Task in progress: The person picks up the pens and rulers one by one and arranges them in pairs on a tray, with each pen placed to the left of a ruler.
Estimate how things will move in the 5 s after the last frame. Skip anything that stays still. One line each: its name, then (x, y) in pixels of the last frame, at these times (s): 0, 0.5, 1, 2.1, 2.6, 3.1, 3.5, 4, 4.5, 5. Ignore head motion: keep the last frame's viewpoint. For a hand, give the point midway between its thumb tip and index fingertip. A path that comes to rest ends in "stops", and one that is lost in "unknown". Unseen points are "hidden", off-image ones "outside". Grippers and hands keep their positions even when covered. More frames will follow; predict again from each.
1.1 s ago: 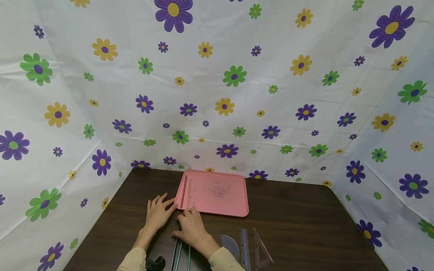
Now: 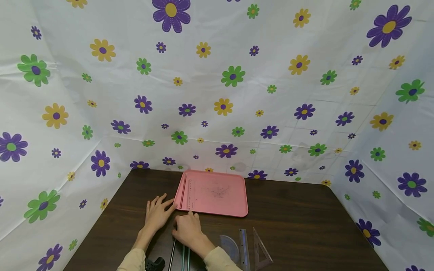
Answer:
black pencil: (172, 254) (170, 253) (172, 253) (182, 240) (190, 238) (191, 232) (198, 225) (205, 216) (206, 210) (206, 205)
right hand: (176, 232) (175, 233) (175, 232) (181, 221) (186, 217) (191, 214) (196, 211) (203, 202) (206, 200) (206, 200)

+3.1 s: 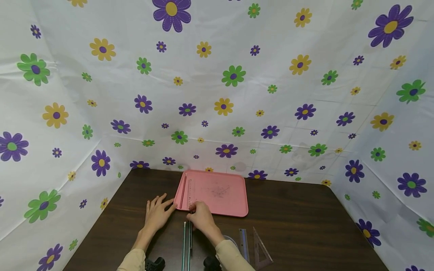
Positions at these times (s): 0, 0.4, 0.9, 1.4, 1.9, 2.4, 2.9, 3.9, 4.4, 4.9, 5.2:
black pencil: (191, 232) (198, 225) (205, 216) (206, 210) (206, 205) (206, 202) (204, 197) (204, 191) stops
right hand: (191, 214) (196, 210) (203, 202) (206, 200) (206, 200) (206, 199) (205, 197) (199, 201) (193, 205) (192, 201) (200, 201)

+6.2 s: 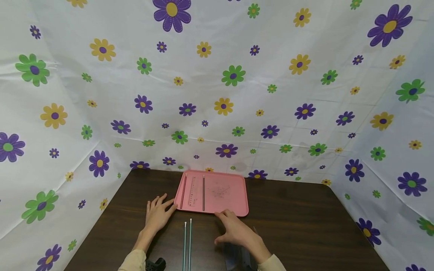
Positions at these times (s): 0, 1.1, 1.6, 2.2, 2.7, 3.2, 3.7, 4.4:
translucent purple protractor: hidden (227, 251) (229, 251) (229, 251) (231, 250) (230, 242) (227, 233) (224, 219)
right hand: (217, 230) (224, 256) (226, 254) (227, 249) (231, 240) (231, 230) (231, 220) (228, 207)

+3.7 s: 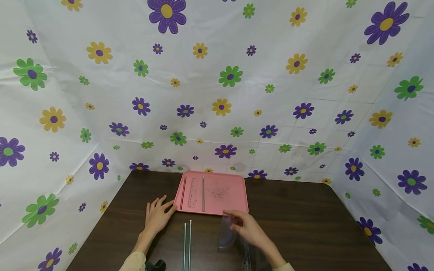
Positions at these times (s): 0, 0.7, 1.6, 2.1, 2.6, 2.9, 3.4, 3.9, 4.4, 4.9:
translucent purple protractor: (227, 234) (224, 220) (219, 206) (217, 202) (216, 202) (213, 203) (211, 202) (210, 198) stops
right hand: (230, 221) (227, 208) (224, 195) (222, 191) (222, 192) (220, 195) (218, 200) (213, 205) (211, 204) (211, 202)

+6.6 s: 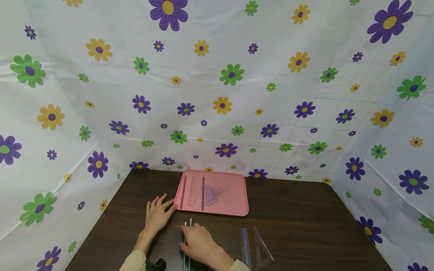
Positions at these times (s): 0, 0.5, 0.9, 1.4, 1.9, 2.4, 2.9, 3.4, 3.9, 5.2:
green pencil: (184, 247) (184, 247) (183, 248) (182, 249) (181, 248) (184, 244) (191, 240) (199, 238) (207, 232) (221, 206)
right hand: (182, 239) (181, 248) (181, 255) (181, 256) (180, 253) (184, 246) (191, 235) (198, 230) (205, 225) (221, 205)

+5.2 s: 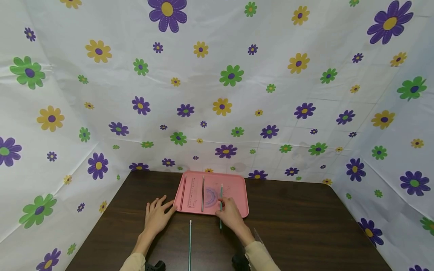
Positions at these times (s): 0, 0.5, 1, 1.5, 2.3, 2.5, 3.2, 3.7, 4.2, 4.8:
green pencil: (221, 208) (224, 200) (223, 196) (220, 197) stops
right hand: (220, 207) (224, 200) (224, 197) (223, 200) (220, 199) (221, 199) (231, 209) (240, 230) (244, 245) (243, 250)

